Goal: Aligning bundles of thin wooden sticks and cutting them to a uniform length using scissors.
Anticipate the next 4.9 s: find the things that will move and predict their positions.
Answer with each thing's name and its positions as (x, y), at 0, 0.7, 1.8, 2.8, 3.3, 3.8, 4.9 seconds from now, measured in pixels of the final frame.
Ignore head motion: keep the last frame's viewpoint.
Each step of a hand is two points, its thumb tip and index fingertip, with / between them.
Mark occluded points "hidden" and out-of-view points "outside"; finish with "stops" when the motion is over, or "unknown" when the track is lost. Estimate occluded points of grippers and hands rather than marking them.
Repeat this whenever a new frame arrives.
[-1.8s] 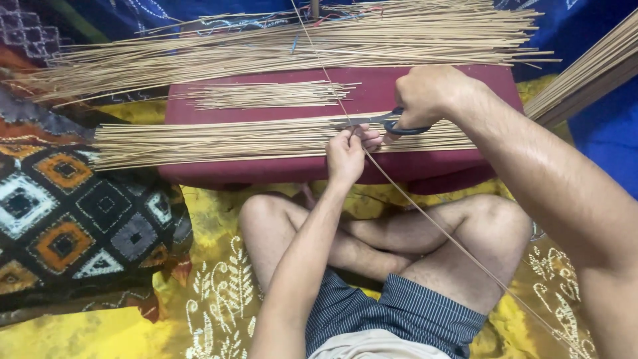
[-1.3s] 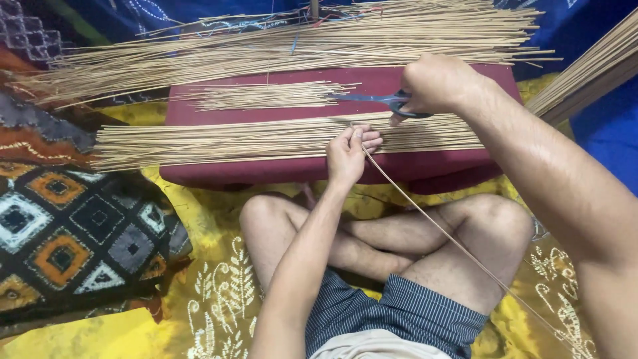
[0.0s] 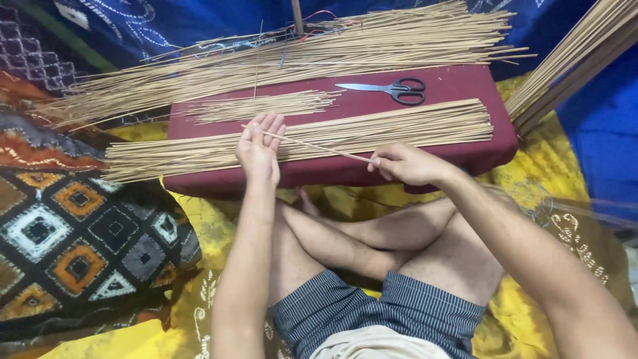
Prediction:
pair of thin wooden sticks: (424, 170) (466, 160) (337, 151) (277, 156) (295, 142) hidden hidden
left hand: (252, 125)/(260, 115) (342, 158)/(346, 155) (305, 151)/(304, 151) (334, 142)/(334, 141) (367, 127)/(361, 129) (384, 125)/(376, 119) (274, 128)/(274, 127)
right hand: (379, 161)/(374, 173) (377, 160)/(369, 160) (419, 143)/(416, 142) (464, 129)/(466, 122) (487, 116)/(490, 110) (500, 115)/(501, 108) (427, 98)/(426, 91)

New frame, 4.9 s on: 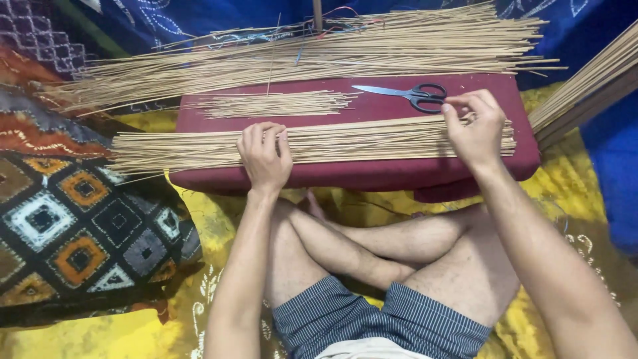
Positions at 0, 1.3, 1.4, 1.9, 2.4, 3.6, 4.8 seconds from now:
short thin stick piece: (273, 56) (273, 73) (267, 84) hidden hidden hidden hidden
long thin wooden stick: hidden hidden hidden (308, 63) (319, 62) (395, 106) (302, 160)
left hand: (285, 131)/(285, 129) (283, 123)/(282, 123) (283, 123)/(282, 124) (281, 125)/(279, 123) (281, 123)/(278, 121) (308, 135)/(309, 136) (367, 150)/(366, 149)
right hand: (447, 108)/(446, 101) (299, 88)/(290, 89) (313, 91)/(305, 88) (348, 62)/(347, 59) (343, 60)/(342, 60) (426, 109)/(421, 108) (447, 149)/(446, 143)

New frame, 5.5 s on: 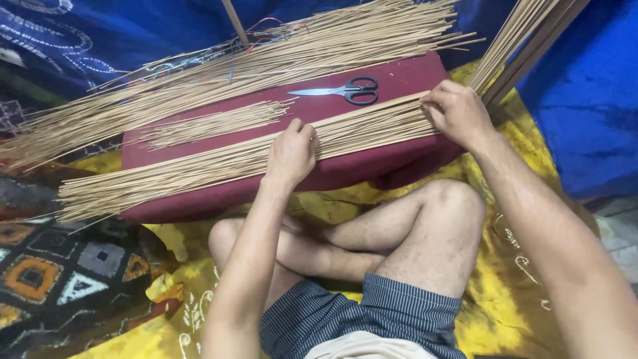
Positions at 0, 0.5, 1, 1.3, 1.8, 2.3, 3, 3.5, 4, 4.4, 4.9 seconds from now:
long thin wooden stick: (234, 160) (238, 156) (235, 154) (227, 181) (212, 198) (214, 201) (225, 202) (227, 202) (231, 204) (233, 204) (239, 195)
left hand: (313, 142)/(310, 139) (317, 141)/(315, 137) (309, 138)/(307, 135) (315, 160)/(309, 153) (325, 170)/(323, 172) (329, 171)/(327, 172) (331, 169)/(331, 174) (334, 168)/(334, 173) (329, 174)/(331, 183) (328, 176)/(329, 184) (328, 173)/(328, 172)
right hand: (427, 108)/(424, 105) (431, 108)/(429, 105) (436, 111)/(431, 106) (411, 129)/(407, 122) (404, 155)/(407, 138) (408, 150)/(412, 132) (414, 147)/(416, 133) (414, 147)/(420, 132) (416, 147)/(421, 133) (405, 151)/(429, 127) (353, 167)/(355, 169)

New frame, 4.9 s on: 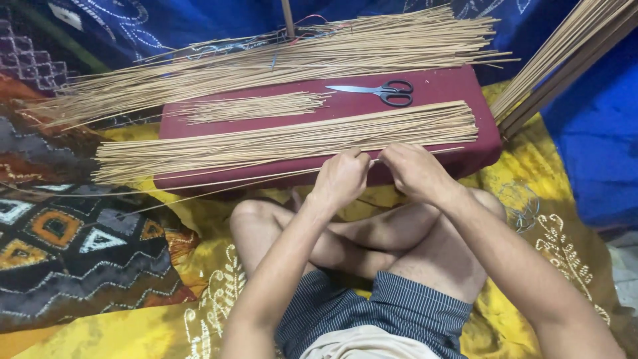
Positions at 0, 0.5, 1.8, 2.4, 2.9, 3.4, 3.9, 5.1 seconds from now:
long thin wooden stick: (274, 177) (307, 161) (409, 158) (416, 169) (408, 190) (406, 188) (404, 186) (369, 171)
left hand: (363, 166)/(362, 166) (336, 162)/(337, 162) (333, 158)/(332, 161) (327, 155)/(324, 160) (315, 154)/(314, 160) (322, 157)/(319, 160) (297, 145)/(295, 142) (310, 129)/(313, 122)
right hand: (389, 163)/(391, 166) (388, 162)/(387, 157) (372, 163)/(372, 159) (374, 168)/(372, 164) (344, 164)/(336, 165) (345, 168)/(340, 169) (358, 167)/(351, 170) (365, 166)/(359, 167)

